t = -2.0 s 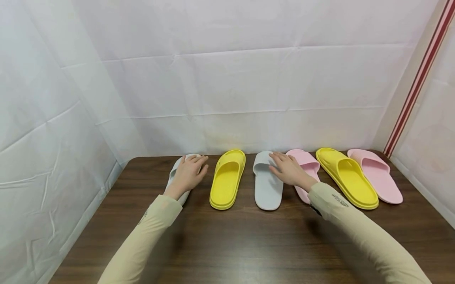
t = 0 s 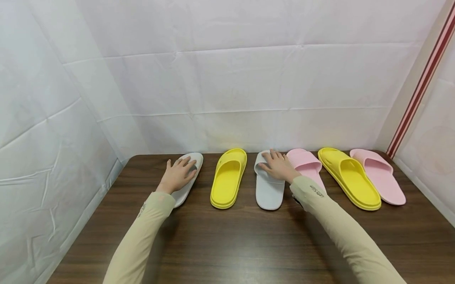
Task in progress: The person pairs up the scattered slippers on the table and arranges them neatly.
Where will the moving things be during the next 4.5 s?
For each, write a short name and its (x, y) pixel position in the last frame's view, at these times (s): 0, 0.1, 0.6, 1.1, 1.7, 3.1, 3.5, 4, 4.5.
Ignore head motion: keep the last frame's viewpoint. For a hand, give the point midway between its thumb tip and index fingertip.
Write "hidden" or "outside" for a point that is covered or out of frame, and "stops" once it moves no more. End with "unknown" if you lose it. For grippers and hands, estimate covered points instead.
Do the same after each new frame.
light gray slipper: (183, 181) (183, 181) (178, 182) (173, 183) (166, 184) (157, 187) (153, 188) stops
light gray slipper: (269, 180) (270, 180) (270, 180) (270, 180) (270, 181) (266, 182) (257, 180) (243, 180) (227, 185)
right hand: (255, 159) (255, 159) (257, 159) (260, 158) (262, 160) (260, 161) (251, 158) (235, 158) (220, 162)

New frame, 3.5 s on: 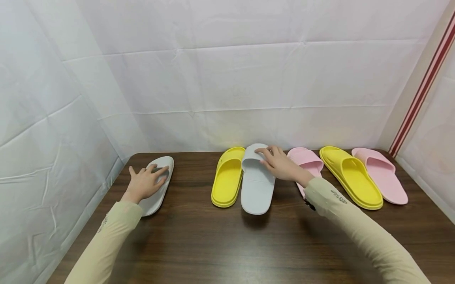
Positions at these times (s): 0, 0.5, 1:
light gray slipper: (258, 178) (244, 179) (227, 184)
right hand: (252, 156) (236, 156) (221, 161)

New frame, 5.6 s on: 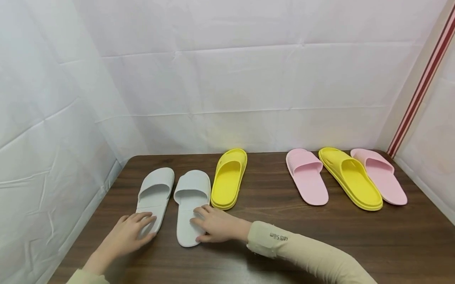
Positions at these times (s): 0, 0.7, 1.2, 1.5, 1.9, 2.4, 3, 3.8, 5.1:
light gray slipper: (153, 203) (153, 203) (155, 202) (157, 198) (158, 195) (158, 190) (160, 185) stops
light gray slipper: (193, 207) (193, 208) (192, 206) (191, 203) (191, 199) (191, 192) (192, 186) stops
left hand: (156, 220) (154, 224) (156, 222) (158, 219) (159, 214) (160, 208) (160, 202) (160, 202) (193, 197)
right hand: (191, 226) (188, 233) (187, 232) (186, 227) (185, 223) (186, 214) (187, 207) (190, 203) (224, 201)

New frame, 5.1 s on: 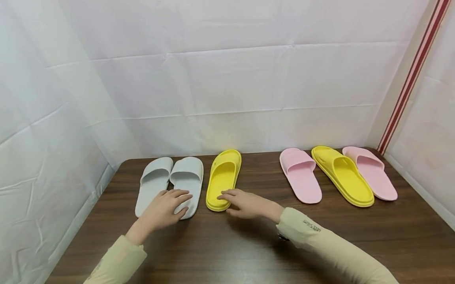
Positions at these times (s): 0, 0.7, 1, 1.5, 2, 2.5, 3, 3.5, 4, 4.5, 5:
left hand: (188, 198) (210, 196) (216, 196) (217, 199) (218, 203) (216, 205) (221, 189) (222, 173) (227, 164) (232, 165) (232, 167)
right hand: (219, 201) (234, 200) (241, 200) (259, 195) (280, 186) (301, 171) (313, 162) (319, 157) (319, 156) (319, 157) (318, 160)

